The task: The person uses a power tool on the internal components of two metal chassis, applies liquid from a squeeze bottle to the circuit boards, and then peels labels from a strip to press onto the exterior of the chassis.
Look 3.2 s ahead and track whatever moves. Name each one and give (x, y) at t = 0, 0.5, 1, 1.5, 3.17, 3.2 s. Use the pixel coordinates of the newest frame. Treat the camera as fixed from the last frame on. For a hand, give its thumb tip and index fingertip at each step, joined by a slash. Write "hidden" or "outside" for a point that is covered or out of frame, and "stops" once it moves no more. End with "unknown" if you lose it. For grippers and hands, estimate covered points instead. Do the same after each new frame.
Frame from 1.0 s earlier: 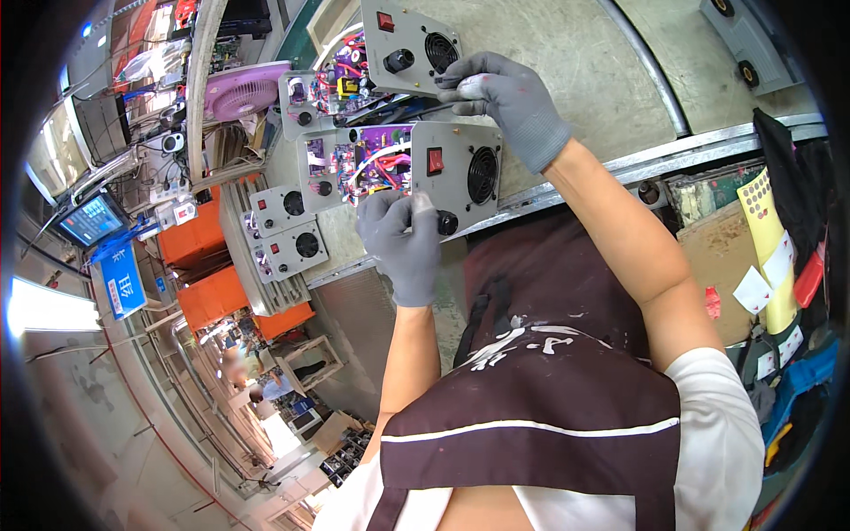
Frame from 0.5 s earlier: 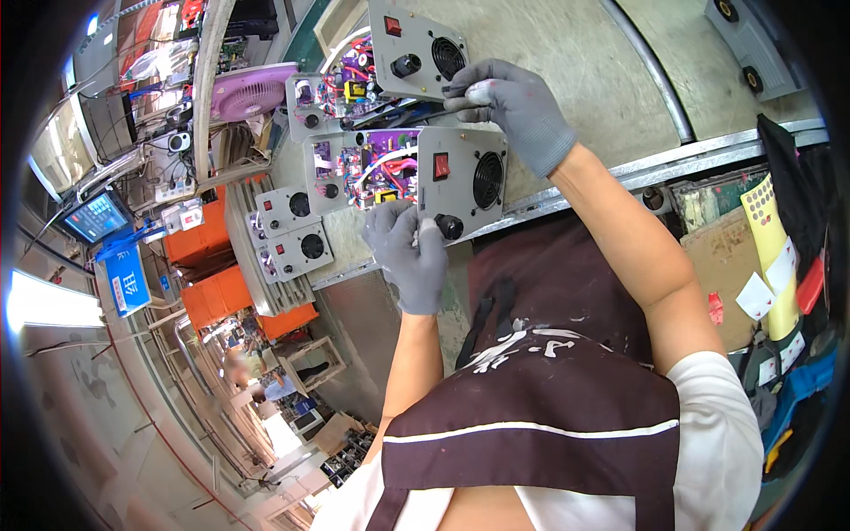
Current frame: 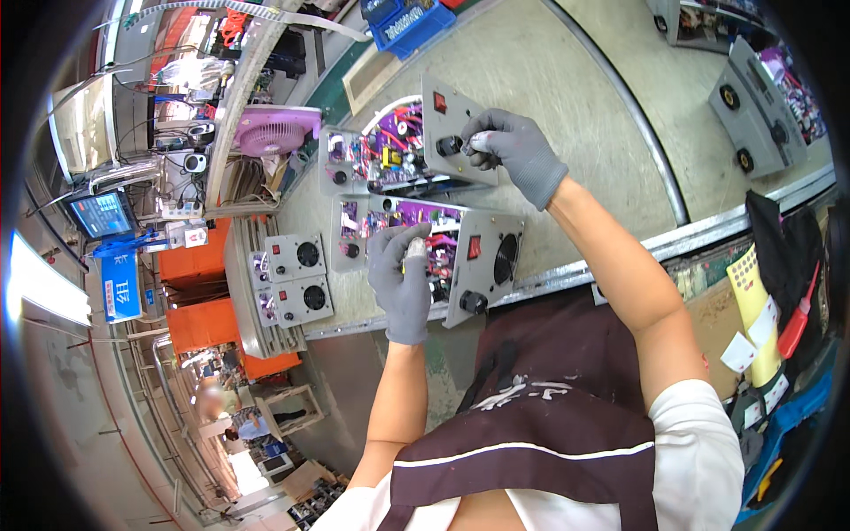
left hand: (417, 251)/(423, 230) (429, 150)/(427, 139) (428, 156)/(427, 138) (428, 156)/(422, 142) (363, 229)/(378, 225) (369, 229)/(385, 226)
right hand: (477, 138)/(465, 135) (435, 114)/(428, 83) (435, 113)/(428, 81) (455, 128)/(463, 85) (511, 298)/(537, 248) (513, 298)/(539, 249)

